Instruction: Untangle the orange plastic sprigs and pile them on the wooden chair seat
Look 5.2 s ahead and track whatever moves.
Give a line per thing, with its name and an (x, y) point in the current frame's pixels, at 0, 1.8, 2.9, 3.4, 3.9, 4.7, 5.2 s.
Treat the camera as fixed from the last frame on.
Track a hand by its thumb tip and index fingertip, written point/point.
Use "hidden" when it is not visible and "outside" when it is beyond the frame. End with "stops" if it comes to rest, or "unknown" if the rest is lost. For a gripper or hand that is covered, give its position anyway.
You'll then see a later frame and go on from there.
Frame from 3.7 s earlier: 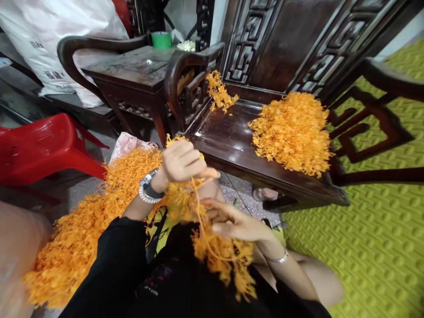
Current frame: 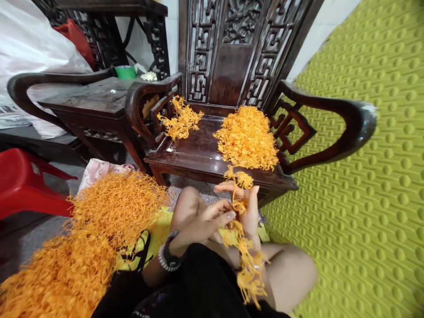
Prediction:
orange plastic sprig: (242, 234) (218, 255) (215, 239) (169, 232) (103, 235) (171, 224) (211, 180)
left hand: (234, 213)/(235, 213) (216, 220)/(202, 242) (213, 214)/(207, 235) (157, 194)/(153, 214) (89, 201)/(102, 215) (166, 187)/(164, 199) (198, 173)/(203, 183)
right hand: (257, 182)/(220, 192) (373, 171)/(328, 198) (308, 155)/(290, 179) (221, 208)/(221, 212) unknown

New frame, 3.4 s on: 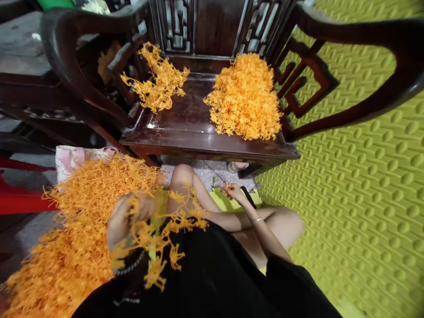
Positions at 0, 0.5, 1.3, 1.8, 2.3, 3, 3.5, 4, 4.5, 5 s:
orange plastic sprig: (159, 234) (83, 245) (161, 222) (205, 163) (218, 184) (197, 181) (207, 180) (213, 192) (215, 210) (197, 250)
left hand: (137, 193)/(138, 215) (54, 209)/(71, 228) (149, 179)/(150, 193) (188, 157)/(195, 168) unknown

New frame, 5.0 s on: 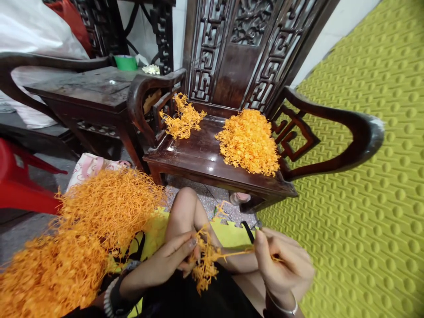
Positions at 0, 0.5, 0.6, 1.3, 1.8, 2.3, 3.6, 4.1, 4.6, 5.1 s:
orange plastic sprig: (207, 261) (203, 236) (202, 216) (211, 219) (195, 187) (207, 189) (228, 241) (227, 243) (193, 195) (211, 190)
left hand: (197, 237)/(198, 255) (191, 222)/(199, 230) (199, 218)/(212, 224) (202, 211)/(189, 232) (191, 189)/(204, 197) (210, 194)/(207, 214) (220, 233)/(200, 255) (207, 235)/(187, 257) (188, 204)/(196, 217) (193, 186)/(207, 199)
right hand: (249, 232)/(270, 268) (250, 193)/(254, 216) (228, 187)/(238, 204) unknown

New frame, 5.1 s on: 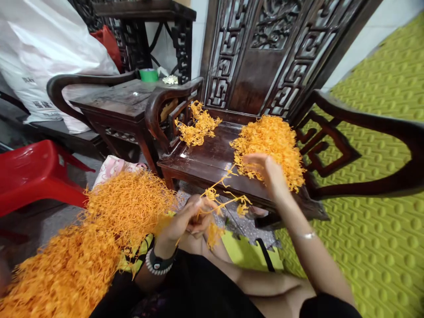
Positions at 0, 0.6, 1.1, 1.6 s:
orange plastic sprig: (219, 205) (211, 241) (207, 242) (174, 229)
left hand: (200, 199)/(215, 214) (190, 220)/(193, 246) (199, 221)/(191, 245) (163, 216)/(151, 235)
right hand: (267, 154)/(256, 159) (234, 206)/(238, 219) (232, 241)/(242, 256) (303, 224)/(316, 246)

